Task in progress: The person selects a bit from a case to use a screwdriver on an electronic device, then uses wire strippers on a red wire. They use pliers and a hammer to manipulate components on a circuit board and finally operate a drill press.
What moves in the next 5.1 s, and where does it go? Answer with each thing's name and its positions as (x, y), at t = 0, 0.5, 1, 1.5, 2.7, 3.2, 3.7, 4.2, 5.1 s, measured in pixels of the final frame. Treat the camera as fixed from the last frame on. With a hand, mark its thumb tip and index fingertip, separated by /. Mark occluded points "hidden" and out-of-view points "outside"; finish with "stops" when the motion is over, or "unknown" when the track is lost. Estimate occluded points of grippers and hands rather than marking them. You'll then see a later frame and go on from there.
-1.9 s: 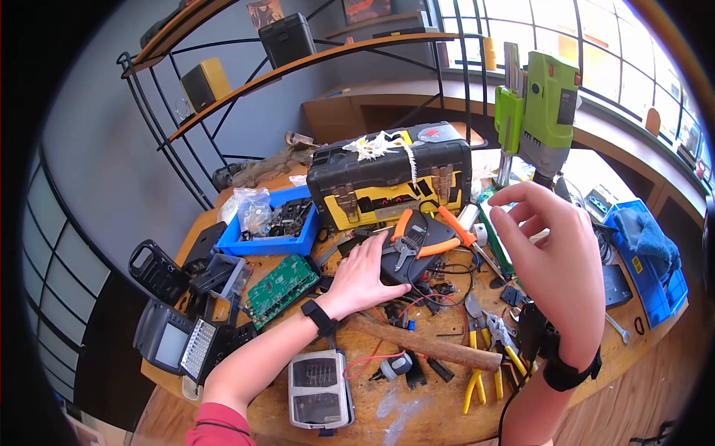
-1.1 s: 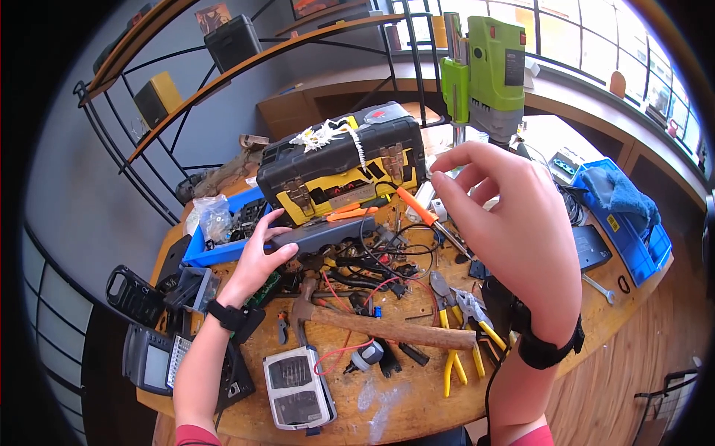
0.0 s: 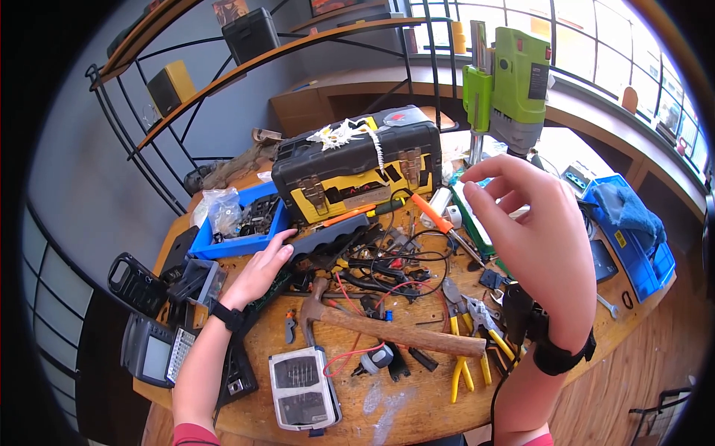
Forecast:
orange-handled wire strippers: (341, 219) (334, 224) (356, 219) stops
small thin dark rectangular plate: hidden hidden hidden hidden hidden hidden (357, 229) (311, 268) (300, 250)
left hand: (288, 245)/(292, 231) (311, 279)/(302, 231) (356, 263)/(372, 252) (370, 250)/(369, 242) (376, 249)/(376, 248) (371, 253)/(378, 242) (354, 233)/(344, 232) (290, 260)/(286, 262) (276, 283)/(272, 277)
right hand: (474, 193)/(476, 186) (473, 195)/(475, 187) (475, 193)/(476, 187) (488, 191)/(489, 181) (488, 194)/(491, 184) (490, 195)/(493, 179) (472, 198)/(475, 178) (327, 285)/(337, 264) (305, 264)/(320, 268)

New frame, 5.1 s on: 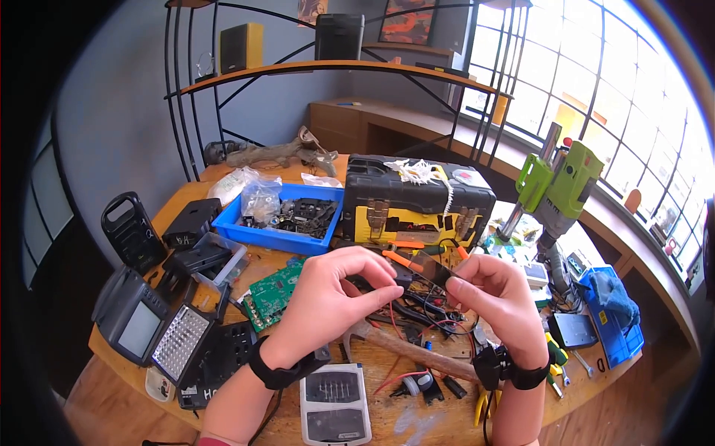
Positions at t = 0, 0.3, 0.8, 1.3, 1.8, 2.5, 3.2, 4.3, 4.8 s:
small thin dark rectangular plate: (436, 271) (422, 276) (418, 280) (414, 295) (418, 301) (416, 305) (415, 304) (418, 304) (415, 298)
left hand: (396, 294)/(391, 288) (400, 313)/(390, 308) (392, 299)/(397, 267) (392, 303)/(396, 283) (384, 309)/(397, 296) (381, 309)/(391, 299) (381, 308)/(387, 296) (401, 310)/(384, 315) (398, 306)/(382, 307)
right hand: (444, 284)/(448, 290) (441, 286)/(447, 291) (434, 292)/(447, 282) (437, 302)/(445, 293) (441, 312)/(444, 298) (440, 312)/(444, 296) (437, 310)/(445, 297) (437, 298)/(439, 314) (430, 295)/(435, 300)

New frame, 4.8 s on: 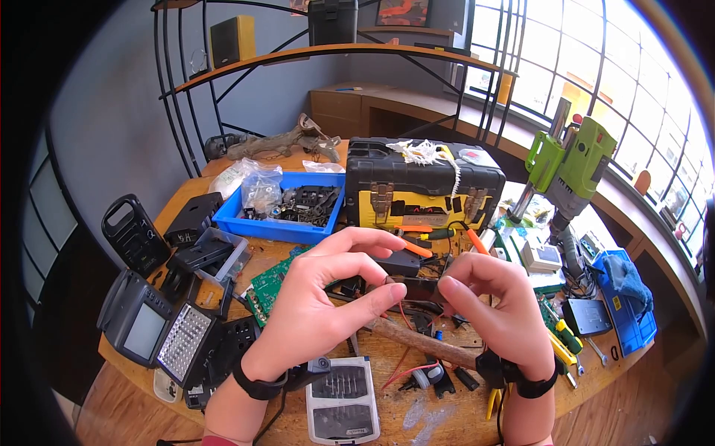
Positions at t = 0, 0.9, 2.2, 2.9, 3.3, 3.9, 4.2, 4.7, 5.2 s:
left hand: (401, 300)/(384, 301) (314, 221)/(320, 228) (421, 263)/(434, 245) (383, 325)/(389, 313) (383, 320)/(388, 312) stops
right hand: (437, 286)/(443, 291) (536, 246)/(536, 238) (547, 237)/(545, 220) (484, 289)/(473, 273) (480, 291)/(469, 280) (478, 289)/(473, 268) (481, 289)/(475, 274) (483, 287)/(476, 279) (486, 282)/(479, 272)

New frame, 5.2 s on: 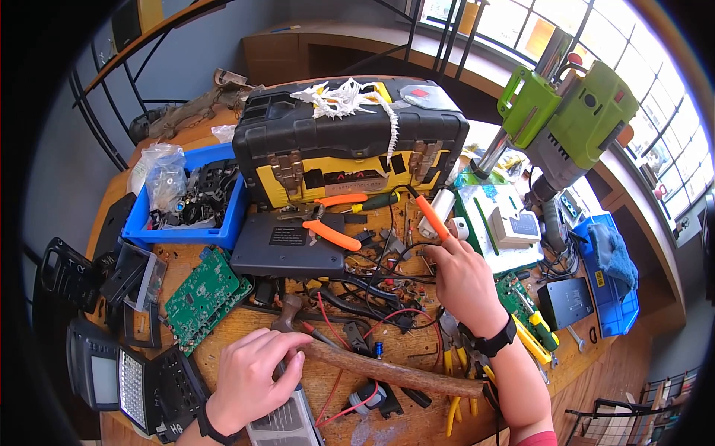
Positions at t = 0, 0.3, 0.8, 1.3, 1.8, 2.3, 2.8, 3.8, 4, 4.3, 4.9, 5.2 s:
thin metal pin: hidden (422, 267) (422, 267) (429, 270) (429, 266) (424, 268) (334, 371) (267, 383) (258, 383) (239, 396) (241, 432) hidden
left hand: (298, 354)/(305, 342) (298, 354)/(306, 342) (297, 356)/(304, 344) (298, 357)/(304, 345) (300, 356)/(304, 347) (300, 357)/(304, 348) (321, 413)/(305, 377) (262, 385)/(258, 377) (255, 385)/(250, 377) (233, 398)/(225, 394) outside/(234, 425) outside/(272, 445)
right hand: (442, 269)/(432, 256) (443, 266)/(438, 258) (443, 284)/(437, 276) (434, 267)/(440, 264) (437, 259)/(438, 252) (430, 269)/(429, 260) (355, 373)/(356, 362) (275, 402)/(288, 394) (266, 405)/(289, 395) (259, 405)/(281, 398) (263, 444)/(282, 432) outside/(307, 439)

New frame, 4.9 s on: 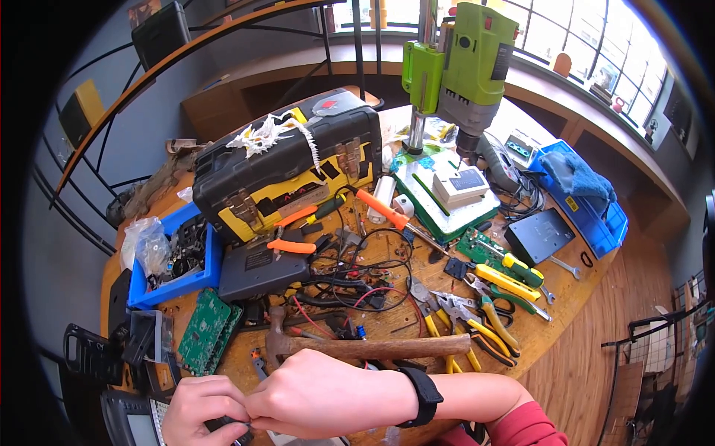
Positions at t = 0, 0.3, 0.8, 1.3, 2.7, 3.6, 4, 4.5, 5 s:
black-handled pliers: (327, 292) (327, 292) (327, 292) (327, 292) (318, 296) (372, 258) (359, 271) (359, 260) (376, 251)
left hand: (249, 434)/(241, 419) (276, 442)/(276, 432) outside (309, 445)/(299, 436) (326, 396)/(313, 386) (325, 395)/(310, 387) (325, 395)/(307, 388) (326, 395)/(308, 387) (327, 392)/(312, 383)
right hand: (262, 426)/(277, 414) (291, 435)/(303, 419) outside (327, 427)/(335, 419) (351, 302)/(338, 271) (398, 232)/(408, 225) (379, 276)/(364, 244) (395, 267)/(379, 228) (397, 222)/(393, 221)

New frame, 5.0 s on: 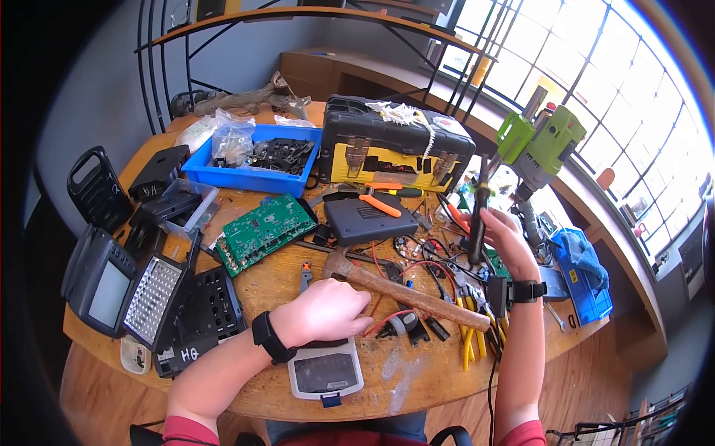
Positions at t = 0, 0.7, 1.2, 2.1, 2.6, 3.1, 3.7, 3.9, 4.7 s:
dark gray plastic compartment tray: (370, 217) (370, 217) (370, 217) (405, 189) (505, 239) (496, 236) stops
orange-handled wire strippers: (372, 195) (372, 195) (372, 195) (372, 195) (372, 195) (372, 195) (380, 203) (385, 204) (345, 203)
black-handled pliers: (479, 212) (538, 261) (514, 301) (514, 301) (514, 301) (514, 301) hidden hidden hidden
left hand: (368, 322)/(352, 312) (366, 321)/(354, 313) (370, 322)/(352, 314) (369, 323)/(351, 315) (368, 321)/(352, 314) (366, 320)/(355, 312) (375, 226)/(394, 197) (380, 221)/(396, 194) (356, 224)/(354, 151)
right hand: (481, 211)/(470, 214) (534, 284)/(545, 264) (493, 271)/(497, 247) (439, 195)/(442, 189) (528, 232)/(528, 235) (518, 210)/(516, 203) (535, 195)/(534, 190) stops

